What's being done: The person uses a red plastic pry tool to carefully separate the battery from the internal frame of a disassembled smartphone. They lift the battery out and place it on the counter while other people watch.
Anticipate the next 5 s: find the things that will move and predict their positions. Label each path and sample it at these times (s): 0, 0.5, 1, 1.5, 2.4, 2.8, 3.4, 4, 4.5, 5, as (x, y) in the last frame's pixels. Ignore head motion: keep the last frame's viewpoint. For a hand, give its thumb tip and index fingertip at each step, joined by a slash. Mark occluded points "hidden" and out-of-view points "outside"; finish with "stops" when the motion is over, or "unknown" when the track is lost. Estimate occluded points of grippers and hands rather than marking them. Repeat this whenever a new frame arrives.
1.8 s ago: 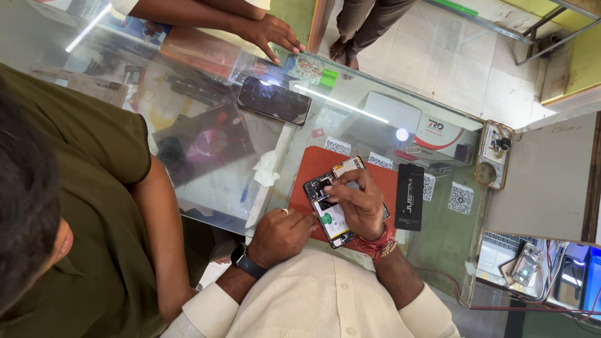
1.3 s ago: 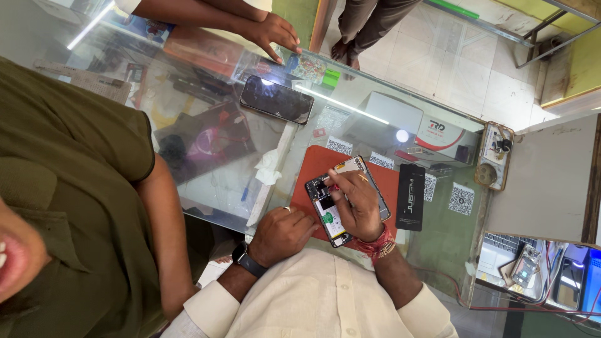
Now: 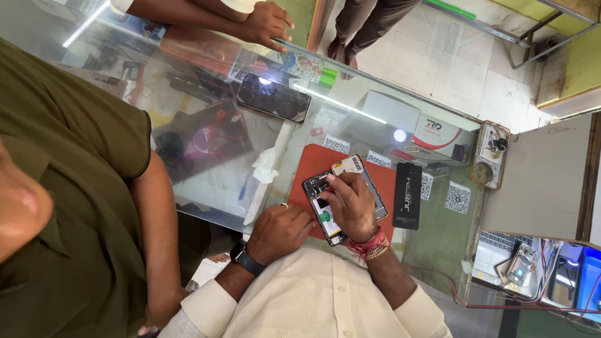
red precision screwdriver: (331, 184) (339, 182) (393, 187) (400, 190) (323, 202) (319, 204) (315, 196) (315, 196) (315, 198) (317, 193)
left hand: (315, 225)/(305, 223) (313, 226)/(304, 224) (313, 227)/(303, 224) (317, 227)/(306, 226) (312, 226)/(311, 225) (313, 226)/(309, 225) (312, 226)/(316, 220) (312, 224)/(317, 219) (315, 222)/(314, 221) (320, 233)/(318, 231)
right hand: (324, 192)/(330, 173) (337, 189)/(345, 163) (380, 188)/(382, 181) (387, 191)/(390, 185) (322, 206)/(326, 187) (308, 213)/(318, 198) (319, 201)/(304, 193) (322, 201)/(305, 192) (312, 206)/(310, 185) (323, 199)/(314, 183)

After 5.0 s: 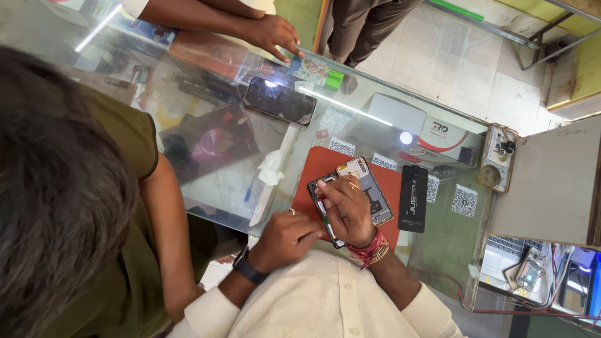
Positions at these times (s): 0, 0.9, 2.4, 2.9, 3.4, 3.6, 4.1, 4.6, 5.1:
red precision screwdriver: (321, 192) (326, 192) (358, 187) (405, 189) (413, 187) (362, 181) (320, 179) (314, 177) (306, 171)
left hand: (325, 233)/(323, 231) outside (288, 245)/(284, 233) (302, 214)/(300, 203) (305, 213)/(307, 199) (312, 223)/(318, 200) (310, 224)/(315, 201) (310, 223)/(310, 204) (308, 222)/(315, 199)
right hand: (328, 199)/(319, 182) (330, 201)/(325, 184) (349, 194)/(372, 169) (395, 191)/(396, 184) (398, 187)/(403, 182) (354, 184)/(359, 171) (319, 180)/(325, 161) (308, 185)/(313, 168) (307, 176)/(301, 160)

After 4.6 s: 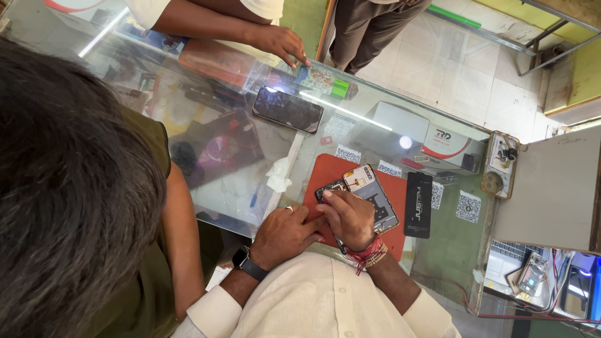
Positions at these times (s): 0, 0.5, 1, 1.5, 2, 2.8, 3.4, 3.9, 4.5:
red precision screwdriver: (328, 198) (318, 192) (320, 188) (322, 187) (324, 188) (327, 185) (327, 185) (340, 182) (421, 194)
left hand: (322, 242)/(321, 223) (320, 241)/(326, 219) (321, 238)/(326, 217) (322, 237)/(328, 217) (324, 238)/(328, 218) (326, 231)/(325, 215) (325, 232)/(322, 218) (328, 232)/(331, 212) (334, 230)/(338, 208)
right hand: (321, 205)/(327, 190) (319, 196)/(315, 181) (329, 190)/(317, 176) (329, 191)/(319, 176) (331, 193)/(319, 178) (322, 194)/(328, 172) (323, 194)/(331, 172) (339, 185)/(345, 161) (409, 197)/(411, 190)

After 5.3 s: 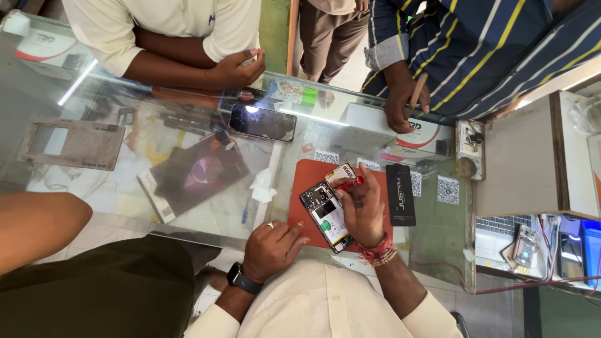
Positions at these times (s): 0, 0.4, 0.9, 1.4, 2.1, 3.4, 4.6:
red precision screwdriver: (349, 184) (339, 173) (337, 171) (329, 169) (325, 173) (328, 172) (322, 171)
right hand: (342, 192)/(359, 167) (336, 178)/(348, 157) (333, 176)/(341, 155) (331, 171)/(327, 159) (319, 178)/(320, 160) stops

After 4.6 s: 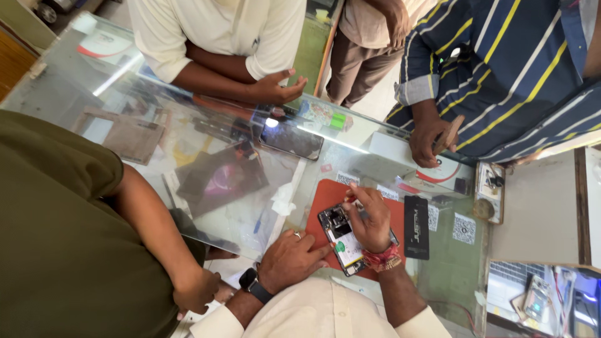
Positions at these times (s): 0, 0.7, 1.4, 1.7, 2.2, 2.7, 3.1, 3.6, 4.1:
red precision screwdriver: (350, 197) (352, 201) (393, 204) (407, 222) (419, 221) (356, 211) (347, 204) stops
right hand: (348, 203)/(350, 184) (348, 201)/(351, 181) (384, 209)/(409, 186) (397, 225)/(397, 218) (407, 223)/(408, 218) (349, 212)/(362, 191) (345, 207)/(353, 189) (341, 204)/(347, 188) (346, 206)/(342, 190)

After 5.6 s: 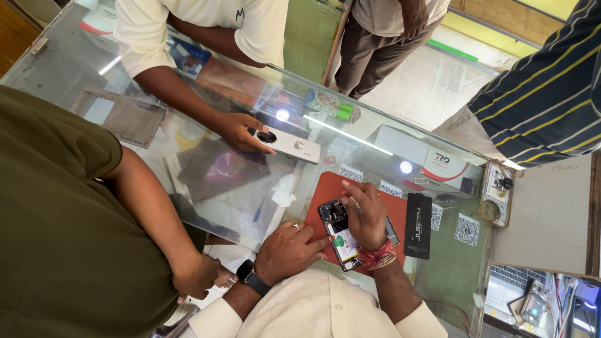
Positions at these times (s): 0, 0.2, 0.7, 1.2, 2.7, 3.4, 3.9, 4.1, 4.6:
red precision screwdriver: (347, 193) (345, 194) (347, 196) (342, 198) (410, 222) (419, 226) (345, 208) (342, 205) (336, 207)
right hand: (346, 196)/(344, 179) (338, 202)/(344, 180) (345, 200)/(347, 176) (338, 198)/(338, 183) (396, 221)/(399, 213) (404, 226)/(410, 221) (341, 209)/(352, 191) (338, 207)/(350, 188) (329, 209)/(334, 195)

